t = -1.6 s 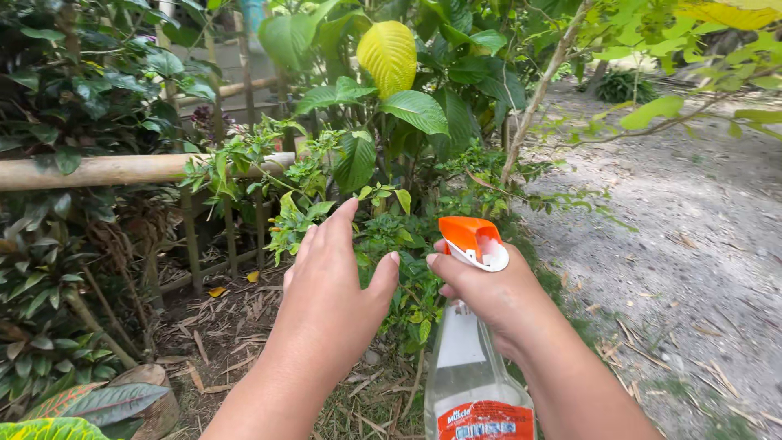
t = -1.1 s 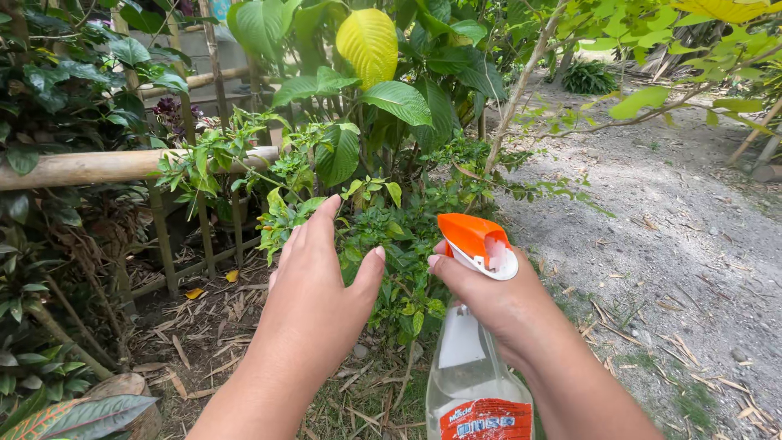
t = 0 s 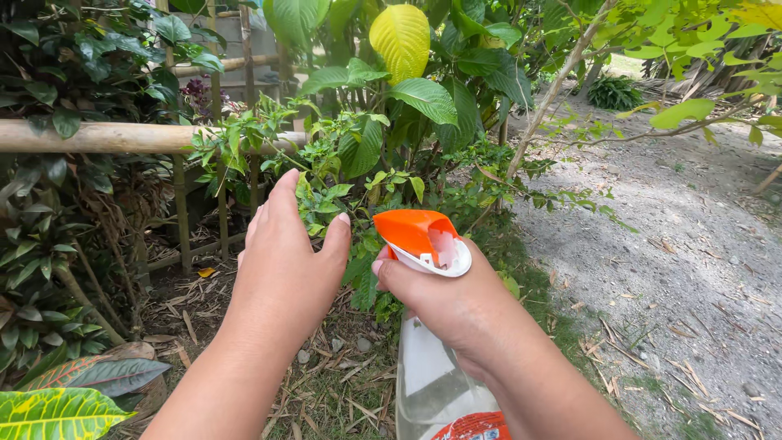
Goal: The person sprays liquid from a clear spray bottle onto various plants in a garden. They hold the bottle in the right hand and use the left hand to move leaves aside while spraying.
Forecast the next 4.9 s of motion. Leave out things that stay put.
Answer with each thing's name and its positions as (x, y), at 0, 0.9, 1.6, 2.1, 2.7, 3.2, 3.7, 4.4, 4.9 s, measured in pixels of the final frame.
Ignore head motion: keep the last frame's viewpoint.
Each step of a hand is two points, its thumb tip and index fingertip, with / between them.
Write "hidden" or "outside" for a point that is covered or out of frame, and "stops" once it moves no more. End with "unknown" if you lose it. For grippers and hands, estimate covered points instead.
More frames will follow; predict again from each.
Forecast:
clear spray bottle with orange nozzle: (434, 357) (412, 348) (403, 347) (411, 339) (405, 335) (418, 335) (424, 339) (437, 305) (448, 298)
left hand: (344, 223)/(288, 173) (321, 217)/(260, 166) (322, 208)/(262, 156) (321, 206)/(260, 154) (327, 217)/(268, 162) (326, 221)/(266, 164) (327, 214)/(265, 159) (335, 211)/(274, 159) (331, 209)/(269, 157)
right hand: (376, 265)/(378, 261) (356, 265)/(361, 254) (356, 259)/(359, 252) (360, 254)/(365, 249) (364, 253)/(368, 239) (370, 250)/(375, 243) (372, 250)/(375, 240) (401, 203)/(409, 197) (416, 195)/(425, 186)

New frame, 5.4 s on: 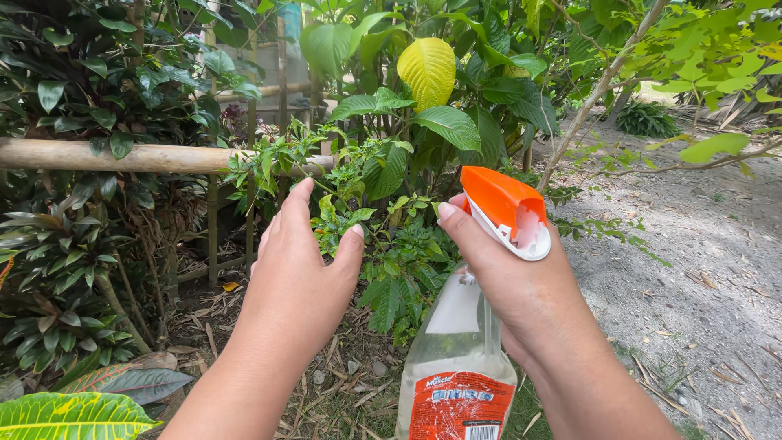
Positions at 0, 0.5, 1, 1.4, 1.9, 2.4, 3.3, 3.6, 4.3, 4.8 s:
clear spray bottle with orange nozzle: (463, 315) (472, 313) (472, 310) (431, 310) (391, 307) (383, 317) (372, 317) (370, 324) (393, 301) (394, 300)
left hand: (356, 236)/(302, 182) (356, 235)/(300, 182) (354, 233)/(296, 180) (345, 230)/(285, 177) (310, 228)/(244, 173) (289, 227)/(213, 169) (281, 224)/(206, 169) (277, 222)/(203, 168) stops
right hand: (451, 214)/(460, 202) (458, 218)/(468, 192) (452, 196)/(464, 185) (403, 205)/(412, 193) (352, 207)/(361, 198) (327, 215)/(338, 212) (335, 223)/(345, 212) (326, 226)/(334, 219) (371, 208)/(378, 193) (371, 206)/(378, 194)

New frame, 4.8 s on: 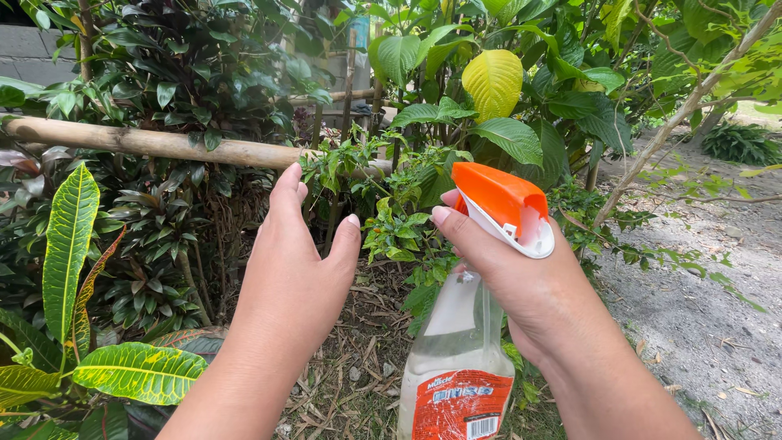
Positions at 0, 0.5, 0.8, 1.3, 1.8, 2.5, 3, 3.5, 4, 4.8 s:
clear spray bottle with orange nozzle: (462, 315) (466, 316) (468, 316) (470, 317) (476, 318) (477, 306) (491, 310) (503, 325) (500, 318) (503, 330)
left hand: (351, 221)/(291, 167) (348, 222)/(293, 165) (348, 221)/(296, 165) (349, 219)/(289, 164) (351, 218)/(293, 161) (357, 217)/(299, 160) (365, 221)/(302, 160) stops
right hand: (448, 218)/(453, 205) (441, 219)/(447, 208) (437, 209)/(447, 201) (440, 206)/(450, 200) (455, 207)/(463, 195) (468, 204)/(473, 189) (483, 194)/(489, 183) (497, 207)/(504, 191) (497, 215)/(505, 197) (494, 222)/(504, 208)

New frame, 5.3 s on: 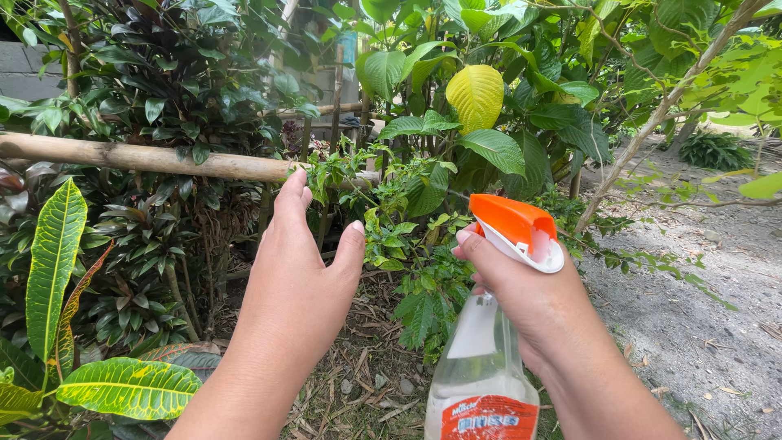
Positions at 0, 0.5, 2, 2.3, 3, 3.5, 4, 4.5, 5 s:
clear spray bottle with orange nozzle: (481, 339) (485, 343) (467, 366) (470, 378) (479, 351) (485, 360) (516, 367) (572, 384) (564, 369)
left hand: (355, 231)/(293, 174) (357, 229)/(297, 176) (361, 231)/(300, 177) (359, 232)/(299, 178) (361, 229)/(303, 177) (367, 239)/(306, 186) (400, 253)/(345, 200) (433, 255)/(376, 201) (431, 253)/(372, 204)
right hand: (465, 236)/(469, 227) (465, 246)/(472, 234) (436, 274)/(439, 264) (423, 284)/(424, 274) (453, 262)/(458, 245) (465, 273)/(470, 259) (502, 278)/(509, 261) (547, 280)/(551, 265) (536, 281)/(537, 256)

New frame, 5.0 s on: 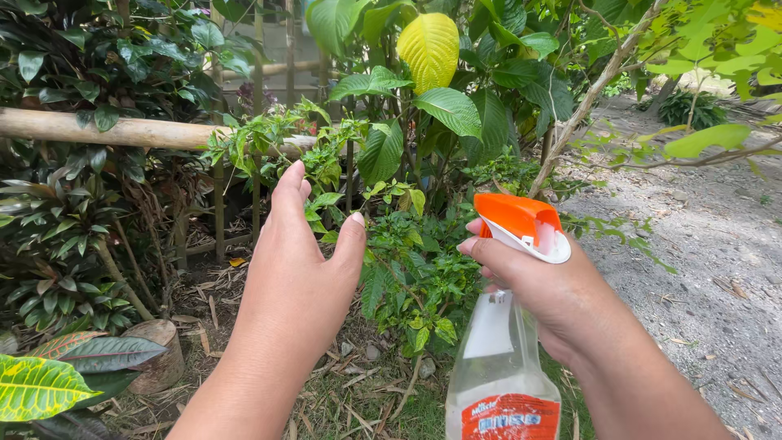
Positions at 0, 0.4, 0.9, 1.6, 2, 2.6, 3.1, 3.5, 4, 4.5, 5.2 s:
clear spray bottle with orange nozzle: (497, 337) (493, 315) (496, 309) (487, 343) (494, 339) (479, 345) (482, 349) (472, 346) (485, 351) (480, 365) (477, 356)
left hand: (355, 220)/(290, 166) (349, 224)/(281, 172) (344, 219)/(278, 169) (339, 217)/(264, 164) (338, 219)/(261, 172) (334, 221)/(259, 173) (339, 225)/(265, 176) (348, 224)/(276, 169) (360, 226)/(293, 173) (367, 222)/(299, 170) (354, 224)/(287, 171)
right hand: (471, 248)/(477, 222) (476, 228)/(486, 209) (474, 225)/(486, 205) (459, 266)/(463, 252) (469, 254)/(472, 248) (450, 271)/(453, 256) (451, 271)/(456, 260) (449, 270)/(454, 261) (462, 272)/(467, 258) (440, 290)/(442, 277) (451, 276)/(455, 263)

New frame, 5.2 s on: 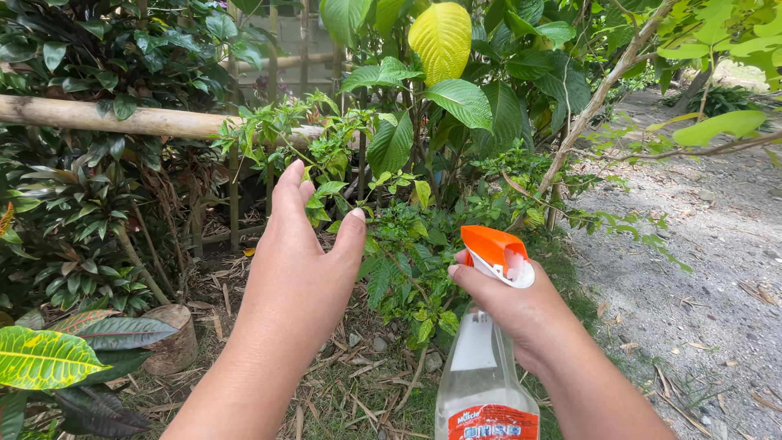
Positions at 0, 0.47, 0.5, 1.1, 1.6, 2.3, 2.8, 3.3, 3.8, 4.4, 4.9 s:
clear spray bottle with orange nozzle: (481, 353) (495, 346) (496, 347) (508, 365) (512, 386) (503, 415) (527, 415) (528, 410) (527, 363) (540, 382) (519, 394)
left hand: (357, 218)/(291, 164) (354, 217)/(284, 162) (353, 217)/(283, 163) (359, 224)/(296, 176) (386, 221)/(320, 162) (423, 291)/(379, 237) (453, 308)/(410, 254) (451, 305)/(407, 251) (438, 267)/(395, 226) (423, 242)/(390, 218) (334, 268)/(359, 262)
right hand: (457, 272)/(461, 258) (463, 265)/(468, 255) (462, 264)/(469, 256) (475, 273)/(480, 265) (478, 297)/(481, 285) (470, 334)/(473, 322) (508, 334)/(511, 326) (512, 321)/(513, 320) (504, 277)/(516, 269) (498, 295)/(509, 283) (500, 307)/(504, 300)

